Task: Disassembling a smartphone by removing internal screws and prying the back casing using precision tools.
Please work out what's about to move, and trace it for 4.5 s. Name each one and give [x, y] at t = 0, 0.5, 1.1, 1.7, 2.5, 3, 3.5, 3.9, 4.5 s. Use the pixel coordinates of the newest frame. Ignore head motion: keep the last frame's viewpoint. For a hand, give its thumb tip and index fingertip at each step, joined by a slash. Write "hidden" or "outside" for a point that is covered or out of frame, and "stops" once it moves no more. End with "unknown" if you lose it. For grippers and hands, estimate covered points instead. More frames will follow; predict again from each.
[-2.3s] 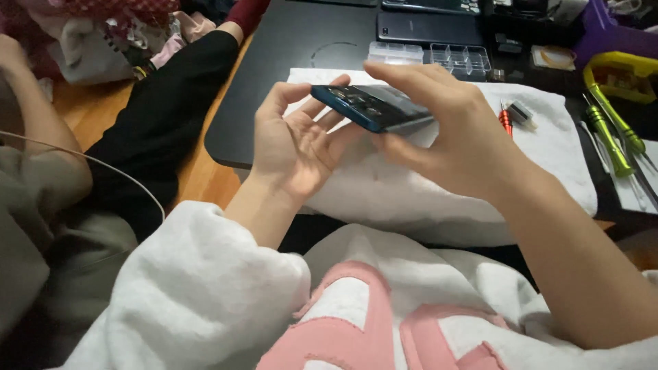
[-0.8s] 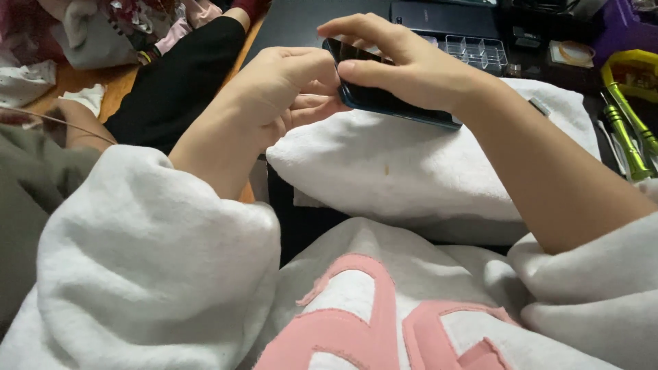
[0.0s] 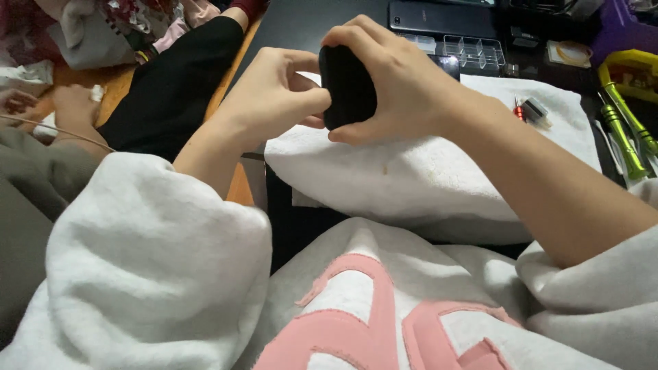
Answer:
blue smartphone with exposed internals: [375, 90] [371, 87] [373, 89] [373, 97] [380, 90] [384, 85] [364, 107] [369, 100] [365, 106]
left hand: [319, 103]/[337, 71] [322, 101]/[335, 70] [310, 103]/[326, 81] [304, 105]/[320, 93] [313, 92]/[319, 94] [306, 66]/[330, 59] [381, 116]/[403, 97] [377, 126]/[408, 93] [369, 117]/[402, 107]
right hand: [342, 133]/[325, 44] [332, 130]/[321, 44] [340, 109]/[326, 65] [329, 130]/[315, 100] [324, 118]/[313, 98] [338, 96]/[315, 36] [436, 40]/[408, 54] [484, 76]/[502, 87] [410, 124]/[424, 89]

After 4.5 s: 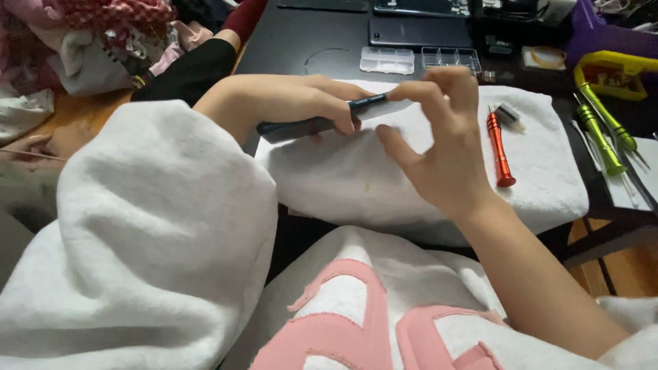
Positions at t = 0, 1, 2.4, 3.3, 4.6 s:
blue smartphone with exposed internals: [341, 115] [335, 126] [372, 127] hidden [398, 110]
left hand: [345, 126]/[378, 114] [361, 95]/[369, 101] [426, 72]/[392, 112] [432, 73]/[408, 103] [404, 95]/[384, 93]
right hand: [384, 129]/[392, 96] [374, 106]/[382, 90] [411, 91]/[428, 87] [419, 91]/[426, 82] [423, 95]/[422, 91]

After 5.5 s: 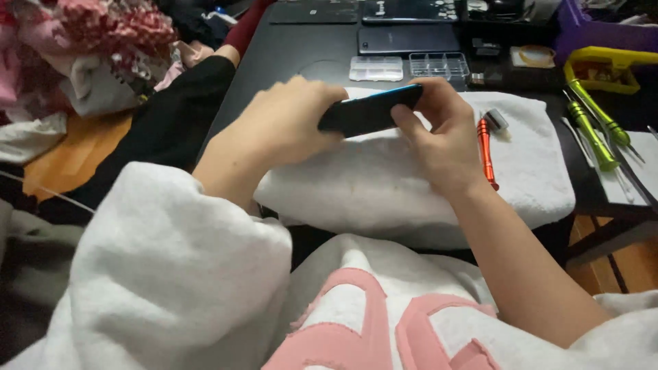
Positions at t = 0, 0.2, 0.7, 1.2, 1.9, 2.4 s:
blue smartphone with exposed internals: [355, 115] [354, 87] [338, 115] [328, 112] [342, 107] [339, 118]
left hand: [328, 143]/[336, 117] [325, 105]/[339, 80] [339, 157]/[339, 108] [393, 141]/[393, 75] [389, 141]/[403, 82] [396, 127]/[388, 89]
right hand: [397, 117]/[400, 91] [397, 103]/[410, 75] [403, 127]/[384, 89] [394, 133]/[379, 85] [396, 135]/[386, 88] [396, 140]/[399, 80]

